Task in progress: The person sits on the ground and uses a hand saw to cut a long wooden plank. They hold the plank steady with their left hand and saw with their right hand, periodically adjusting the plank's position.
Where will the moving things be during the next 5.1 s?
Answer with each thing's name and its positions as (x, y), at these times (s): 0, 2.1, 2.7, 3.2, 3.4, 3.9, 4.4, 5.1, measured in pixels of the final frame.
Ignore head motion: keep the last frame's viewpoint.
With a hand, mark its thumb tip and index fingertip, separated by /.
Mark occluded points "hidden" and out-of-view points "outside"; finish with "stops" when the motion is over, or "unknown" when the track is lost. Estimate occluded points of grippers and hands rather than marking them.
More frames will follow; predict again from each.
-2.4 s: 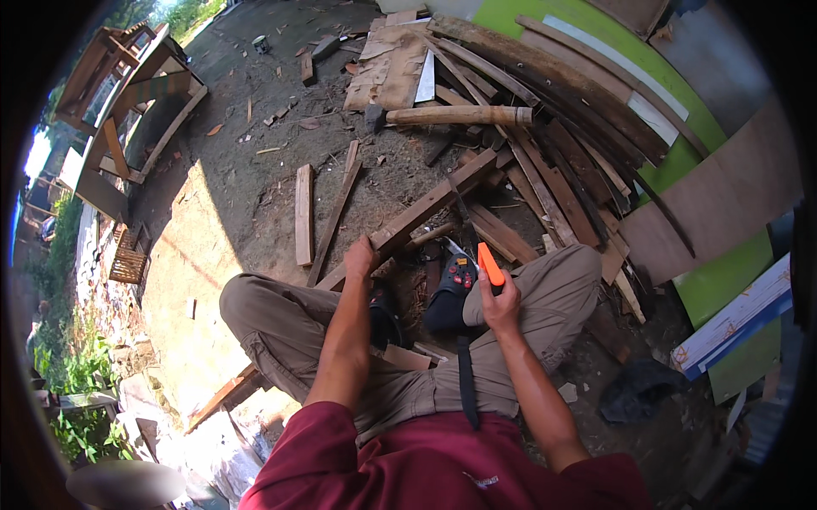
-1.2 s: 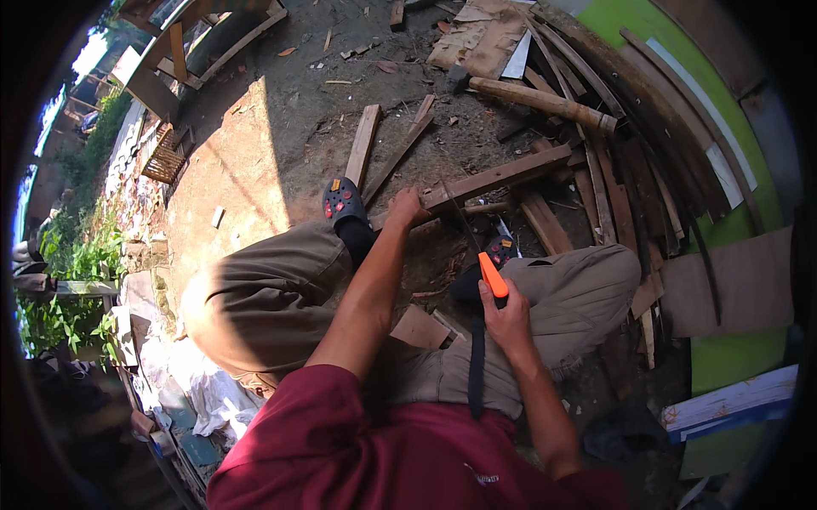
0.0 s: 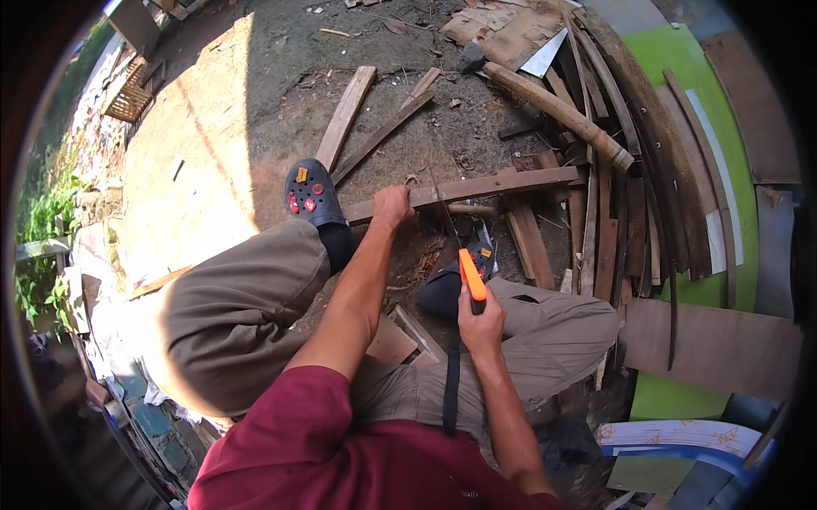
hand saw with orange handle: (460, 246) (452, 215) (445, 199) (449, 209) (440, 187) (447, 193) (444, 182) (459, 270)
left hand: (408, 209)/(406, 199) (416, 205)/(407, 187) (423, 206)/(406, 183) (425, 206)/(403, 184) (423, 206)/(399, 183) (429, 207)/(408, 185) (431, 205)/(412, 179) (425, 206)/(404, 182)
right hand: (462, 282)/(469, 285) (453, 261)/(460, 262) (439, 235)/(449, 234) (449, 254)/(457, 257) (438, 220)/(443, 229) (445, 238)/(449, 246) (442, 215)/(448, 226) (457, 327)/(457, 328)

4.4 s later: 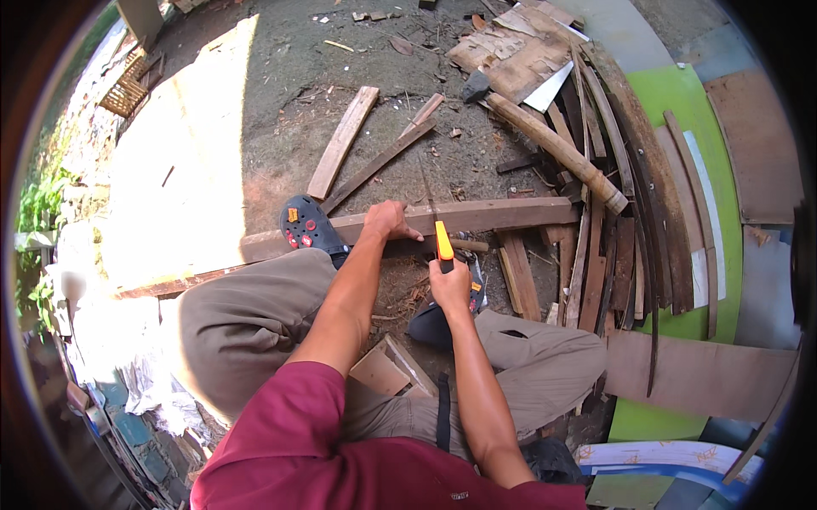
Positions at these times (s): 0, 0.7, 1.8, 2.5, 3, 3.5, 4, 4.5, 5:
hand saw with orange handle: (437, 219) (450, 310) (434, 214) (439, 268) (447, 297) (452, 307) (446, 288) (429, 265) (451, 306)
left hand: (420, 238)/(401, 209) (415, 239)/(393, 212) (415, 244)/(398, 215) (411, 246)/(391, 218) (410, 237)/(391, 207) stops
right hand: (434, 253)/(438, 263) (447, 365)/(447, 366) (431, 256)/(433, 262) (440, 310)/(444, 324) (448, 349)/(450, 363) (451, 356)/(454, 370) (438, 338)/(440, 332) (421, 315)/(422, 312) (443, 360)/(452, 356)

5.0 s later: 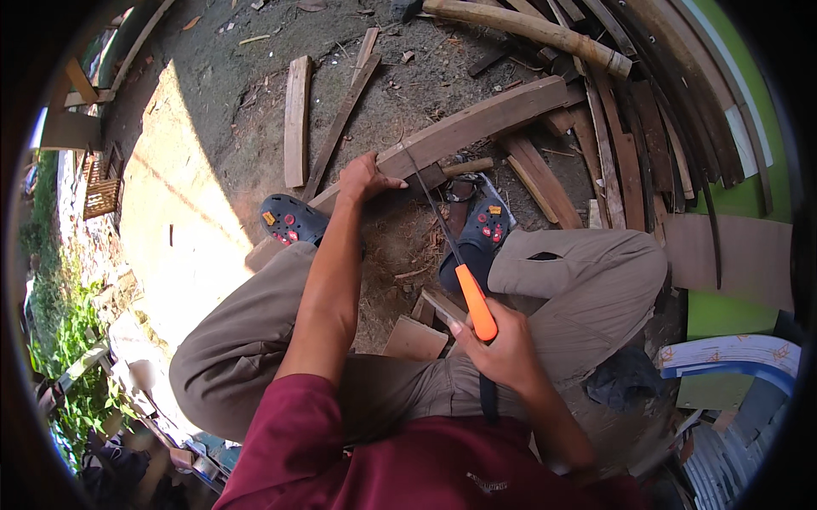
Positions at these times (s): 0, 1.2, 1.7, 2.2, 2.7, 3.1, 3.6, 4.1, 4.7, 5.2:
hand saw with orange handle: (453, 252) (439, 209) (418, 164) (437, 179) (449, 211) (468, 258) (458, 240) (440, 238) (432, 214) (432, 211)
long wooden plank: (400, 161) (393, 172) (394, 168) (393, 172) (392, 165) (421, 218) (421, 202) (416, 179) (397, 152) (396, 152)
left hand: (403, 187)/(375, 164) (411, 186)/(385, 168) (409, 185)/(383, 165) (412, 186)/(388, 162) (409, 179)/(384, 149) (436, 237)/(411, 206) (426, 223)/(408, 197) (407, 206)/(381, 189) (392, 174)/(367, 161) (393, 175)/(364, 157)
right hand: (461, 319)/(472, 311) (469, 258)/(476, 250) (437, 211)/(448, 206) (445, 231)/(451, 237) (469, 263)/(475, 270) (482, 299)/(487, 297) (464, 288)/(469, 289) (447, 298)/(453, 286) (442, 268)/(447, 259) (448, 269)/(455, 255)

